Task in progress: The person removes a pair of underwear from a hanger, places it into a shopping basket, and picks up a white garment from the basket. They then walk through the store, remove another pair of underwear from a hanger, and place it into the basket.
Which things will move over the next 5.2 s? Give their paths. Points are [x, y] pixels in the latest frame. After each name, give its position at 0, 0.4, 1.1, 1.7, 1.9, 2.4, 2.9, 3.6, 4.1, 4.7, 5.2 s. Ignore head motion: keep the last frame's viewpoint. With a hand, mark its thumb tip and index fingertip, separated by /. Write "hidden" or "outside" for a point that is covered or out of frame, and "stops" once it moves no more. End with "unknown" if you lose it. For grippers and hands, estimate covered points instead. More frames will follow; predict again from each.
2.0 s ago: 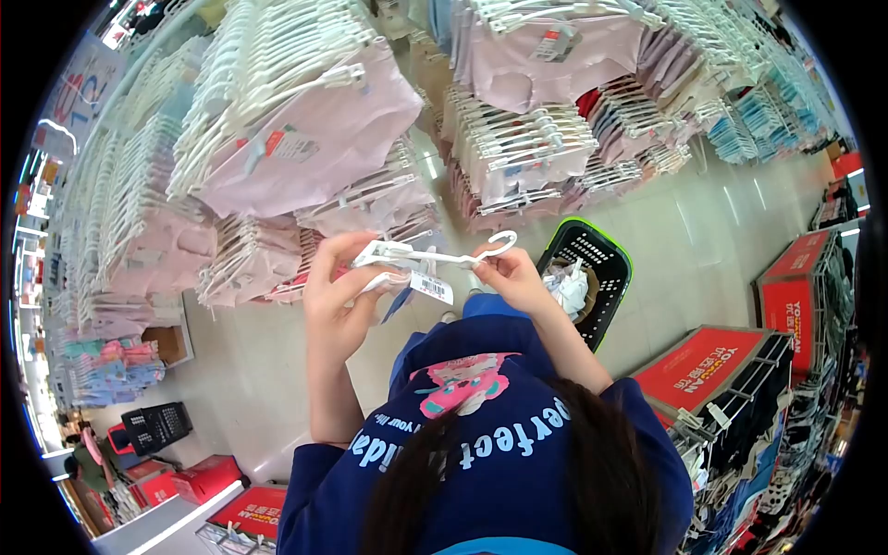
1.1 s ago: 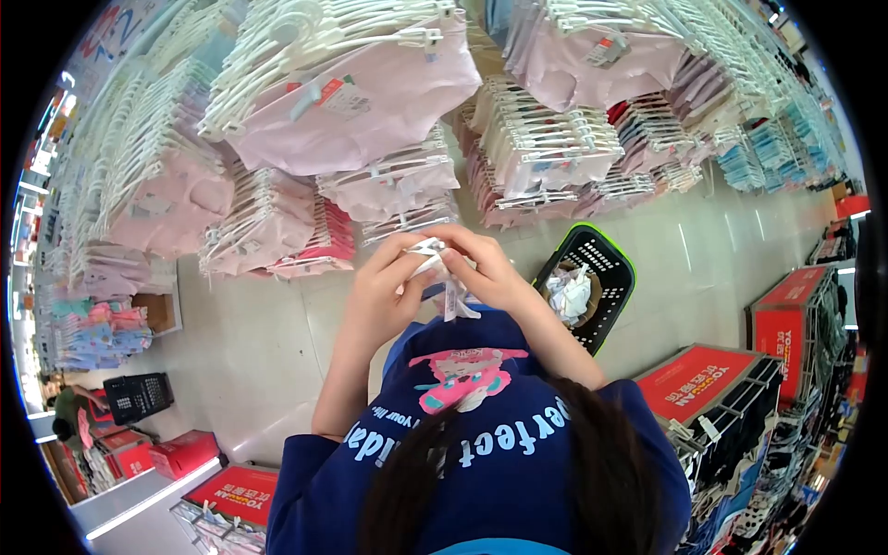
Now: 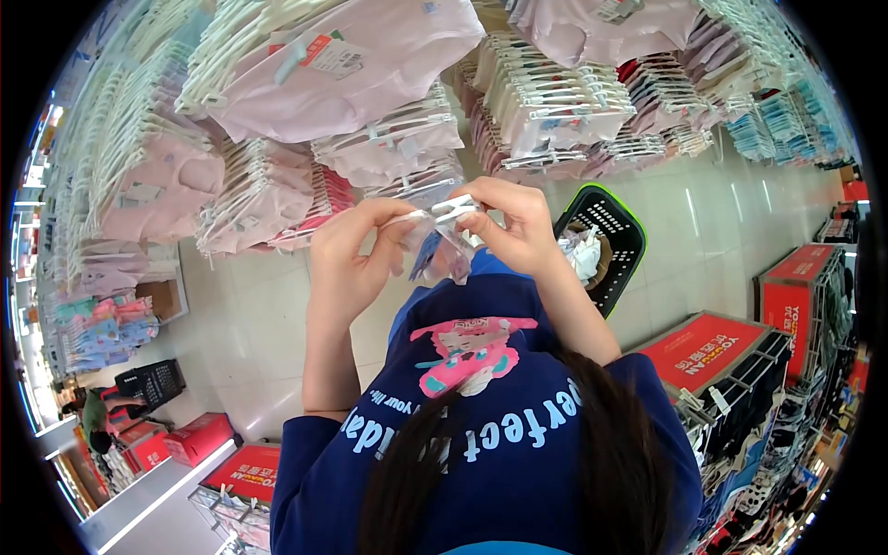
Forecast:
pale pink underwear with tags: [441, 254] [439, 242] [443, 248] [448, 240] [400, 258] [351, 283] [378, 260] [344, 279] [369, 271] [394, 293] [391, 276]
white plastic clip hanger: [461, 214] [448, 214] [455, 209] [467, 204] [441, 209] [380, 227] [329, 234] [293, 252] [330, 268] [350, 271] [353, 253]
left hand: [405, 219]/[409, 207] [413, 218]/[414, 209] [412, 219]/[415, 188] [408, 217]/[412, 192] [337, 236]/[331, 212] [240, 298]/[239, 286] [244, 303]/[248, 284] [254, 309]/[232, 299] [355, 309]/[317, 287] [406, 263]/[359, 197] [354, 247]/[351, 222]
right hand: [460, 218]/[454, 202] [443, 221]/[441, 200] [438, 222]/[434, 186] [510, 206]/[515, 153] [523, 198]/[518, 186] [424, 242]/[414, 236] [465, 208]/[442, 200] [403, 205]/[389, 200] [395, 219]/[389, 218] [416, 257]/[389, 265] [421, 245]/[406, 238]

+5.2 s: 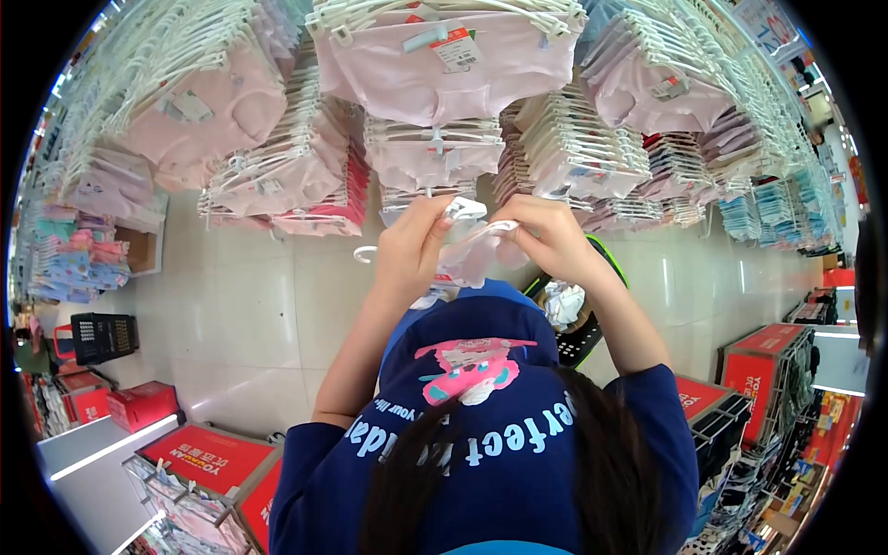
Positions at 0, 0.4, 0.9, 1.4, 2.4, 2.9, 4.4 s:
pale pink underwear with tags: [475, 255] [485, 248] [502, 248] [505, 244] [459, 202] [536, 141] [611, 179]
white plastic clip hanger: [444, 225] [444, 233] [480, 222] [496, 215] [487, 175] [564, 117] [613, 165]
left hand: [447, 220]/[450, 196] [448, 227]/[447, 193] [483, 223]/[479, 204] [493, 217]/[494, 203] [584, 234]/[602, 222] [562, 156]/[531, 124] [565, 238]/[561, 223]
right hand: [507, 234]/[496, 225] [505, 220]/[494, 214] [527, 220]/[520, 215] [535, 211]/[531, 203] [529, 192]/[528, 201] [604, 145]/[599, 152] [634, 178]/[635, 179]

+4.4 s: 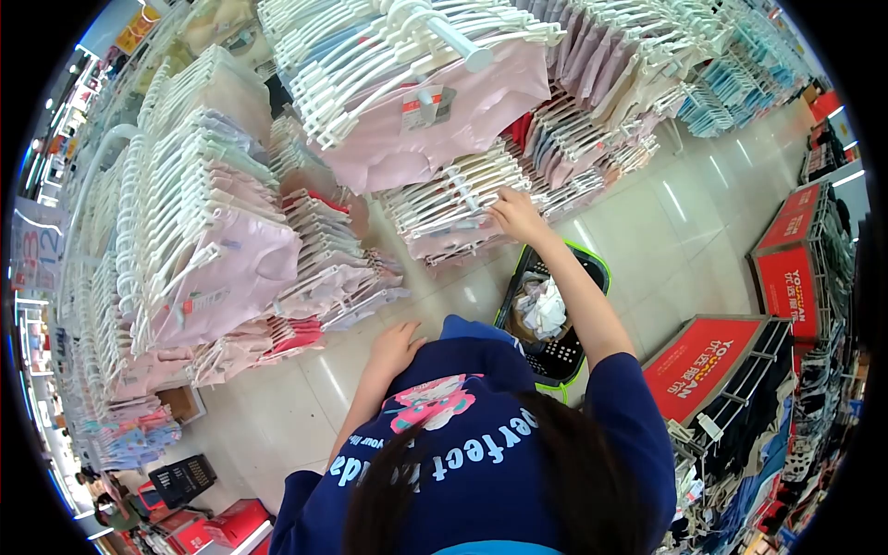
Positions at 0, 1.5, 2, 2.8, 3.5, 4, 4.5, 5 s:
white underwear with tags: [547, 305] [551, 307] [561, 304] [474, 324] [363, 466] [303, 478] [264, 461] [245, 454]
left hand: [423, 340]/[418, 322] [353, 376]/[351, 381] [360, 369]/[359, 369] [426, 355]/[431, 315] [304, 453]/[273, 419] [228, 492]/[233, 486] [229, 483]/[231, 478] [237, 453]/[238, 449]
right hand: [490, 214]/[495, 212] [534, 320]/[536, 315] [551, 321]/[558, 315] [457, 383]/[465, 356] [344, 544]/[322, 526] [330, 541]/[309, 527] [369, 478]/[383, 467] [434, 477]/[444, 467]

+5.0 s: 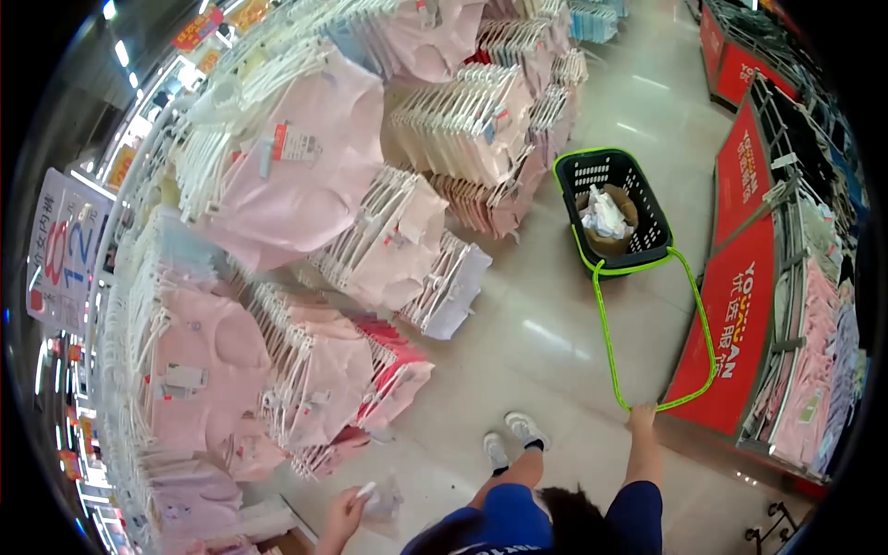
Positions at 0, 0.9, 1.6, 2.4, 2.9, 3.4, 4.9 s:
white underwear with tags: [380, 502] outside outside [197, 528] [171, 499] [164, 484] [149, 426]
black shopping basket with green handle: [613, 211] [595, 304] [521, 410] [484, 459] [406, 518] [343, 531] [278, 499]
left hand: [366, 498]/[367, 492] outside outside [191, 522]/[189, 518] [167, 495]/[166, 492] [157, 474]/[157, 472] [146, 423]/[147, 421]
right hand: [631, 423]/[634, 407] [507, 478]/[524, 474] [382, 525]/[395, 531] [345, 552]/outside outside [235, 542]/[240, 553] [192, 478]/[196, 484]

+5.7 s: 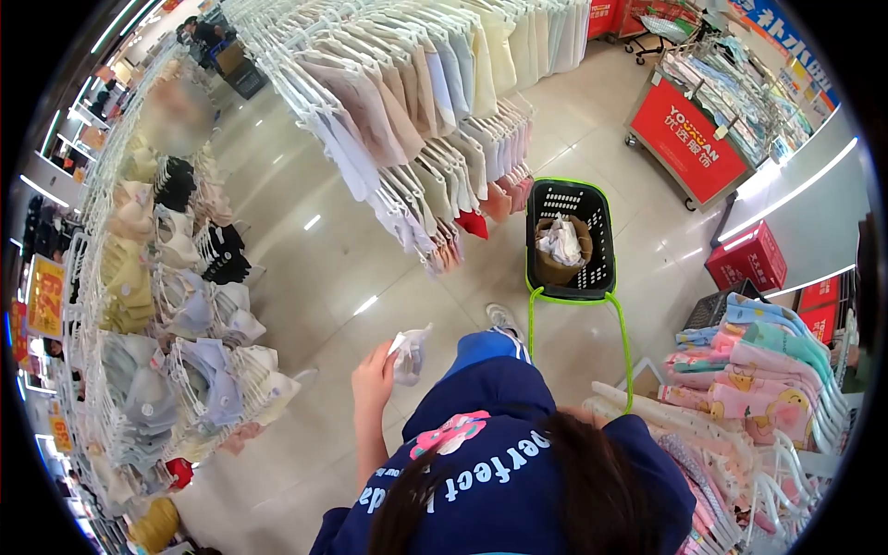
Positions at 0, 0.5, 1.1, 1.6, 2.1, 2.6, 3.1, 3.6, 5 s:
white underwear with tags: [409, 355] [437, 313] [509, 204] [528, 204] [499, 227] [442, 251] [399, 265] [389, 304] [385, 254]
left hand: [393, 355]/[391, 343] [422, 318]/[426, 303] [478, 214]/[489, 189] [529, 200]/[535, 175] [476, 214]/[487, 191] [383, 257]/[382, 234] [350, 290]/[354, 263] [366, 324]/[375, 300] [387, 257]/[382, 240]
right hand: [550, 420]/[555, 420] [534, 310]/[534, 303] [509, 235]/[483, 201] [537, 238]/[501, 199] [525, 247]/[517, 234] [504, 237]/[500, 230] [465, 254]/[457, 242] [409, 174]/[413, 163] [527, 261]/[520, 272]

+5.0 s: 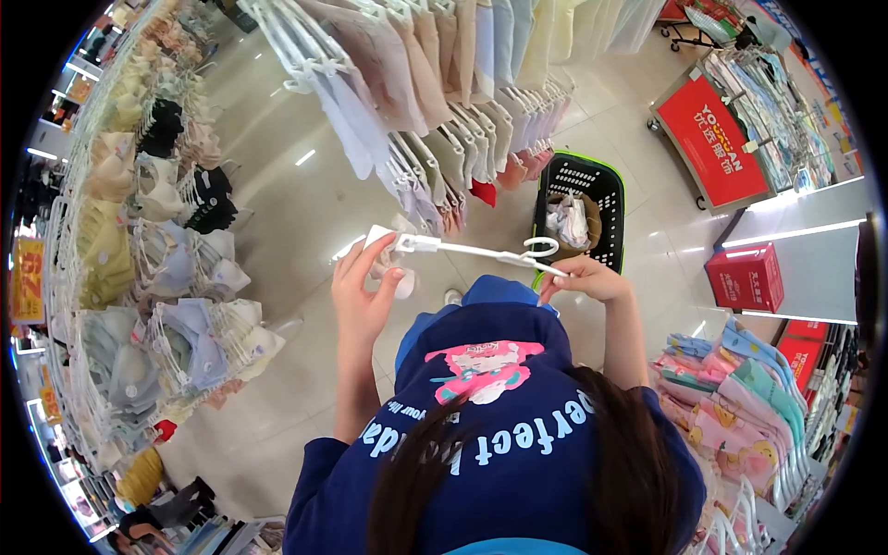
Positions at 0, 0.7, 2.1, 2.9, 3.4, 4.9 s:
white underwear with tags: [393, 261] [484, 262] [495, 256] [499, 259] [456, 252] [414, 280]
white plastic clip hanger: [486, 253] [521, 237] [524, 217] [527, 230] [526, 222] [380, 238]
left hand: [395, 264]/[390, 242] [466, 247]/[469, 227] [463, 232]/[462, 220] [464, 226]/[468, 221] [353, 216]/[335, 227] [250, 284]/[254, 275]
right hand: [556, 283]/[545, 290] [492, 258]/[494, 220] [514, 219]/[499, 206] [497, 233]/[501, 197] [530, 216]/[490, 203] [505, 280]/[491, 259]

